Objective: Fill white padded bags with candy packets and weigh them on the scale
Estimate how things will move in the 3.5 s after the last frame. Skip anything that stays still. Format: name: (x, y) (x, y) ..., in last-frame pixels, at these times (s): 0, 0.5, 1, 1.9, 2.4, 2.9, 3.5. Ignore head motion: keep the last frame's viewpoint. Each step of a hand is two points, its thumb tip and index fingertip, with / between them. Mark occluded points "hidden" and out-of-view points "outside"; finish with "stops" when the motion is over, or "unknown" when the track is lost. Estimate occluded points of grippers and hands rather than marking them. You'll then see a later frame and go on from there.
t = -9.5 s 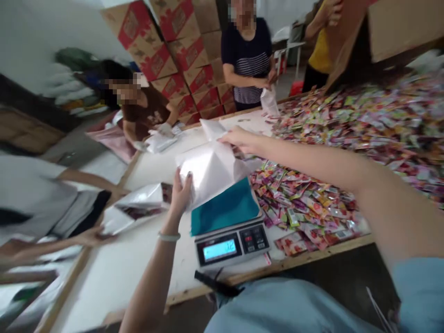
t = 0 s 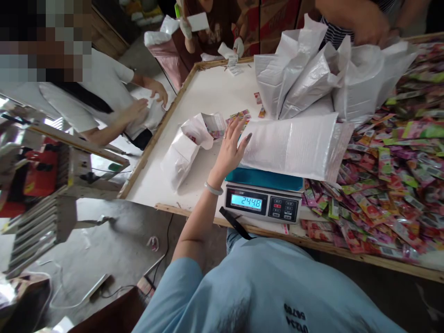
white padded bag: (293, 146) (299, 146) (292, 144) (295, 147) (277, 132) (181, 148) (189, 161)
white padded bag: hidden hidden hidden hidden (316, 75) (306, 71) (282, 150)
left hand: (247, 139)/(247, 118) (254, 139)/(256, 121) (262, 144)/(262, 128) (258, 138)/(259, 119) (265, 145)/(276, 139) (171, 163)/(173, 160) (236, 162)/(235, 144)

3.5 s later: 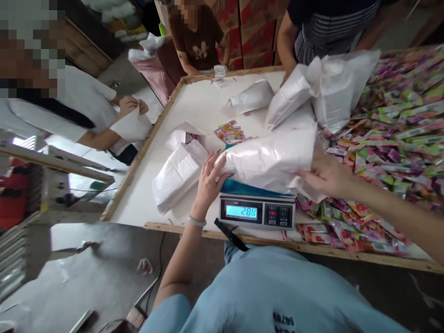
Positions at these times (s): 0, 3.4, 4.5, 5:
white padded bag: (272, 162) (274, 170) stops
left hand: (229, 174)/(227, 157) (236, 164)/(236, 147) stops

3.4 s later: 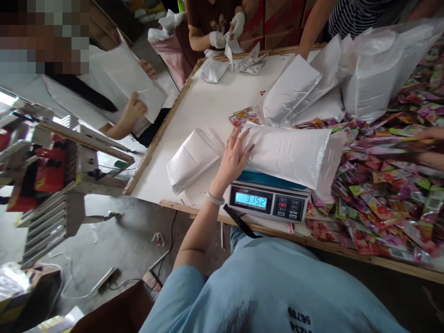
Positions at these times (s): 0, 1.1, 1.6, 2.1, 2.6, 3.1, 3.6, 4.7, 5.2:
white padded bag: (291, 155) (290, 154) (293, 156) (281, 154) (284, 148) (224, 161) (186, 170) (206, 132) (206, 132)
white padded bag: (291, 91) (291, 91) (291, 91) (291, 91) (291, 91) (291, 91) outside (312, 144) (305, 134)
left hand: (249, 149)/(250, 131) (252, 148)/(254, 131) (251, 148)/(253, 130) (282, 194)/(294, 151) (286, 181)/(303, 152) unknown

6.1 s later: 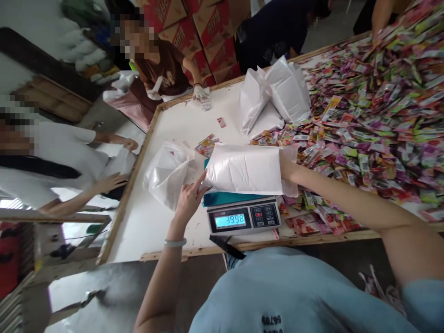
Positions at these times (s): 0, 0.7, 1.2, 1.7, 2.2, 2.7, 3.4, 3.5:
white padded bag: (250, 169) (251, 170) (248, 171) (242, 169) (233, 161) (201, 168) (171, 175) (171, 179)
white padded bag: (290, 91) (290, 91) (290, 91) (290, 91) (290, 91) (251, 64) (245, 169) (245, 169)
left hand: (207, 188)/(205, 173) (184, 191)/(181, 176) (264, 196)/(260, 164) (256, 192)/(251, 167) (231, 172)/(239, 167) unknown
right hand: (261, 172)/(257, 170) (334, 140)/(344, 134) (365, 102)/(379, 97) (340, 128)/(354, 130) (276, 84)/(280, 63) outside (289, 185)/(286, 181) (297, 189)/(291, 187)

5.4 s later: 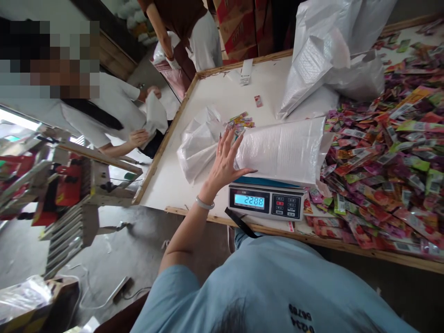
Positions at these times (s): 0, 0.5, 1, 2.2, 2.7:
white padded bag: hidden (278, 150) (176, 170) (191, 164) (194, 159)
white padded bag: (309, 74) (309, 74) (302, 70) (289, 145) (298, 146)

